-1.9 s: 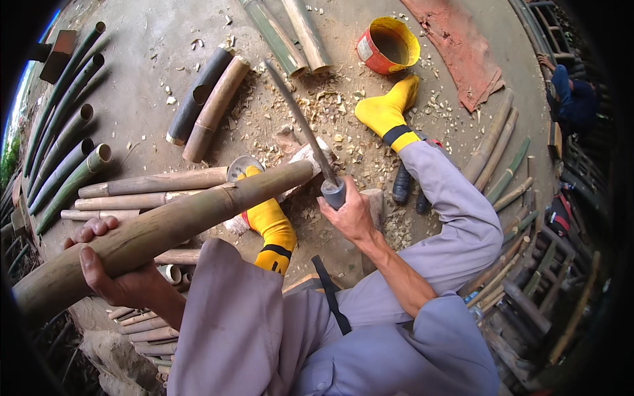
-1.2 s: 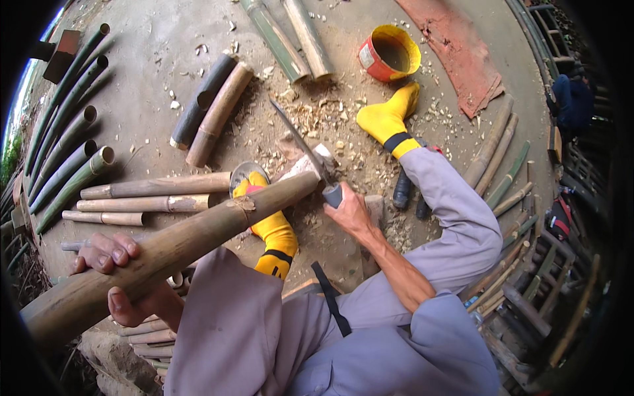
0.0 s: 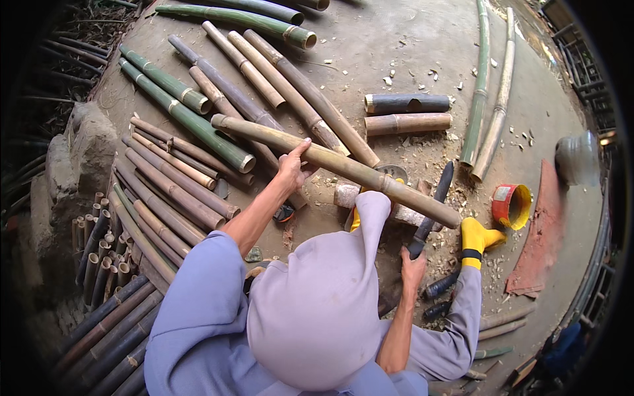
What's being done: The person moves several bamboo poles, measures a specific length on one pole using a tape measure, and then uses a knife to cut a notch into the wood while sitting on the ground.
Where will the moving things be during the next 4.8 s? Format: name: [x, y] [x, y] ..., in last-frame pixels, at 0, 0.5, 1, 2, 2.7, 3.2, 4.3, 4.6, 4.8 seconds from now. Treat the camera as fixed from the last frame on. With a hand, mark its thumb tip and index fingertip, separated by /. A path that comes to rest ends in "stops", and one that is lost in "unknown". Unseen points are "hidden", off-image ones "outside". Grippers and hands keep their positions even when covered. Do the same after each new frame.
large knife with grey handle: [434, 208] [442, 196] stops
yellow and black tape measure: [284, 213] hidden hidden [397, 168] [427, 214] [466, 239] [466, 234] [475, 237] [471, 246]
left hand: [305, 139]/[306, 145] [324, 189]/[318, 177] [284, 190]/[285, 172] [412, 174]/[403, 156] [226, 113]/[225, 116] [206, 115]/[209, 116] [214, 120]/[213, 118] [216, 120]/[216, 117] [207, 119]/[206, 117]
right hand: [404, 249]/[416, 248] outside [414, 317]/[417, 315] [405, 184]/[415, 152] [416, 214]/[427, 196] [469, 243]/[481, 230] stops

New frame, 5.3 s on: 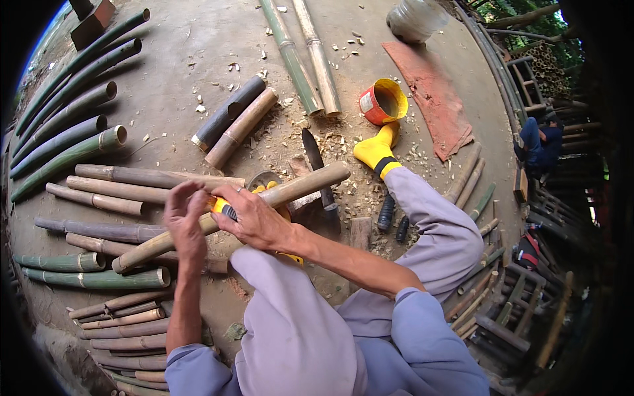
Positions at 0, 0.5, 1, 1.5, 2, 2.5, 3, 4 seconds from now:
yellow and black tape measure: [224, 209] [252, 230] [145, 281] [109, 280] [110, 278] [111, 277] [110, 278] [197, 305]
left hand: [196, 193]/[194, 185] [252, 232]/[251, 212] [152, 276]/[145, 279] [119, 270]/[112, 272] [118, 267]/[113, 270] [118, 266]/[113, 270] [118, 266]/[113, 270] [200, 295]/[199, 298]
right hand: [219, 216]/[219, 194] [255, 238]/[253, 221] [350, 169]/[351, 166] [360, 156]/[361, 156] [360, 154]/[362, 155] [359, 155]/[359, 156] [358, 156]/[359, 156] [352, 167]/[352, 153]

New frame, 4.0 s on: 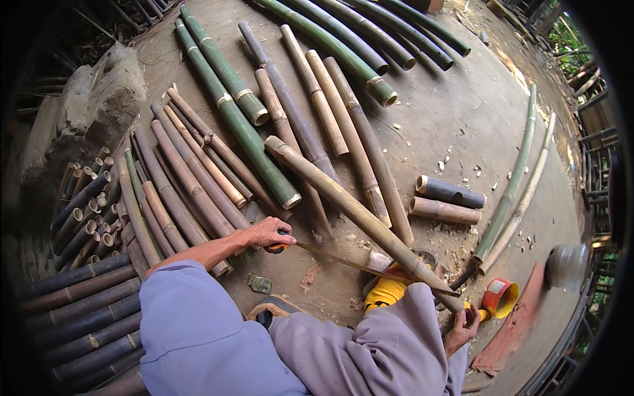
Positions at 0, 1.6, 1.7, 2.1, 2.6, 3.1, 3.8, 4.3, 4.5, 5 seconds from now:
greenish-tan bamboo pole: [365, 220] [433, 197] [446, 199] [460, 201] [438, 158] [444, 162] [456, 169] stops
brown bamboo pole: [291, 144] [291, 144] [291, 144] [291, 144] [291, 144] [305, 168] [361, 241] [354, 234] stops
yellow and black tape measure: [278, 243] hidden hidden [276, 255] [276, 255] [276, 255] [276, 255] [297, 259] [380, 248] [402, 279]
left hand: [293, 243]/[284, 241] [413, 214]/[415, 207] [420, 235]/[418, 228] [339, 271]/[340, 264] [315, 236]/[302, 230] [333, 240]/[330, 235] [306, 278]/[313, 257] [297, 271]/[301, 252] [385, 260]/[380, 241] [392, 269]/[392, 265]
right hand: [461, 313]/[470, 306] [414, 327]/[426, 318] [415, 322]/[425, 316] [425, 288]/[428, 286] [401, 218]/[416, 210] [408, 227]/[430, 220] [422, 322]/[441, 305] [449, 325]/[461, 318] [424, 291]/[438, 272] [393, 284]/[410, 270]

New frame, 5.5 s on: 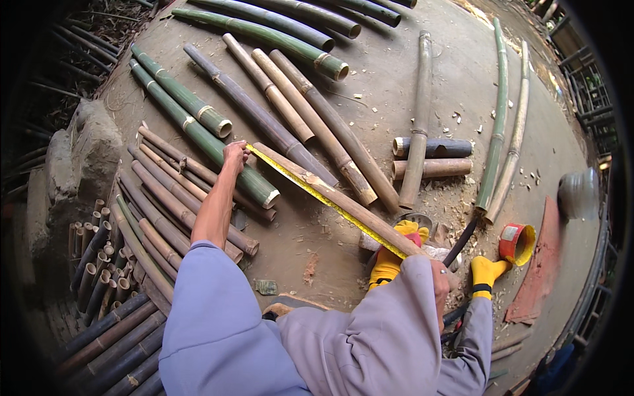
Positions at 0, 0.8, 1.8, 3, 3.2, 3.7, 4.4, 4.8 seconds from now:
brown bamboo pole: [347, 205] [347, 205] [347, 205] [451, 96] [433, 114] [396, 176] [390, 231] [388, 222]
large knife with grey handle: [458, 247] [458, 247] [458, 247] [441, 248] [466, 260] [459, 261] [496, 264] [487, 261]
yellow and black tape measure: [436, 272] [458, 302] [392, 294] [393, 314] [393, 314] hidden hidden hidden
left hand: [244, 139]/[246, 141] [245, 132]/[244, 134] [303, 170]/[304, 168] unknown
right hand: [401, 266]/[412, 249] [465, 308]/[478, 298] [400, 304]/[413, 296] [412, 282]/[424, 283] [428, 293]/[439, 295] [418, 311]/[440, 305] [449, 333]/[472, 322] [452, 323]/[469, 315]

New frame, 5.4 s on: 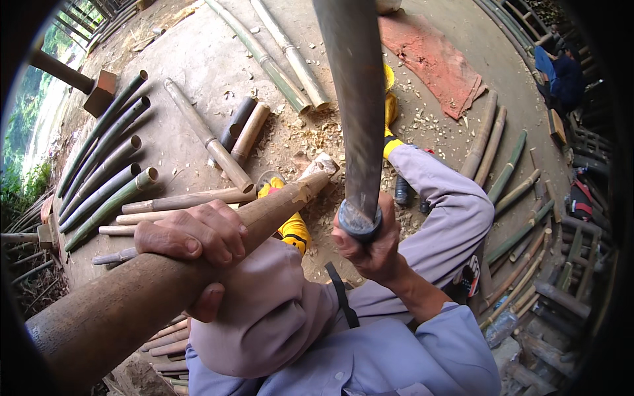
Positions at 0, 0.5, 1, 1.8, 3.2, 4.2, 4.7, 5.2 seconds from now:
brown bamboo pole: [238, 230] [250, 230] [189, 261] [203, 255] [214, 226] [224, 219] [211, 229] [216, 231]
large knife with grey handle: [361, 114] [325, 202] [311, 172] [281, 154] [333, 132] [300, 160] [302, 148] [328, 142]
left hand: [221, 306]/[178, 255] [239, 307]/[197, 258] [189, 320]/[149, 281] [177, 307]/[133, 252] [166, 272]/[122, 211] [181, 245]/[136, 191] [187, 241]/[140, 193] [172, 276]/[124, 221]
right hand: [322, 232]/[343, 191] [321, 227]/[336, 201] [319, 247]/[332, 222] [310, 239]/[325, 204] [324, 242]/[341, 212] [312, 228]/[328, 212] [315, 239]/[330, 219] [335, 223]/[347, 206]

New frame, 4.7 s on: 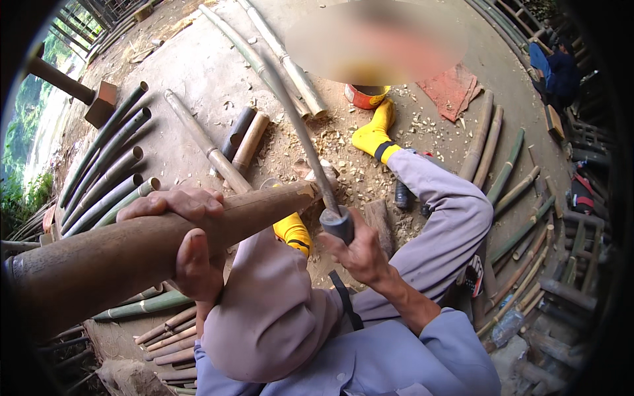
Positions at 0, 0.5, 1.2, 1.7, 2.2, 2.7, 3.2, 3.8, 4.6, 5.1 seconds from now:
brown bamboo pole: [223, 222] [228, 224] [245, 213] [236, 209] [216, 196] [224, 195] [228, 199] [225, 200] [212, 193] [230, 204]
large knife with grey handle: [309, 150] [335, 144] [335, 171] [325, 155] [339, 162] [327, 146] [313, 175] [318, 156] [319, 169] [321, 167]
left hand: [199, 232]/[154, 186] [183, 266]/[138, 213] [208, 292]/[150, 220] [178, 300]/[136, 207] [95, 230]/[98, 184] [122, 193]/[118, 182] [121, 204]/[115, 192] [122, 208]/[113, 195] [135, 197]/[126, 185] [132, 215]/[124, 202]
right hand: [322, 238]/[336, 219] [341, 223]/[353, 207] [341, 215]/[356, 209] [332, 218]/[347, 210] [341, 218]/[352, 208] [331, 199]/[341, 187] [329, 208]/[337, 196] [330, 203]/[340, 190] [335, 204]/[343, 193] [337, 202]/[345, 192]

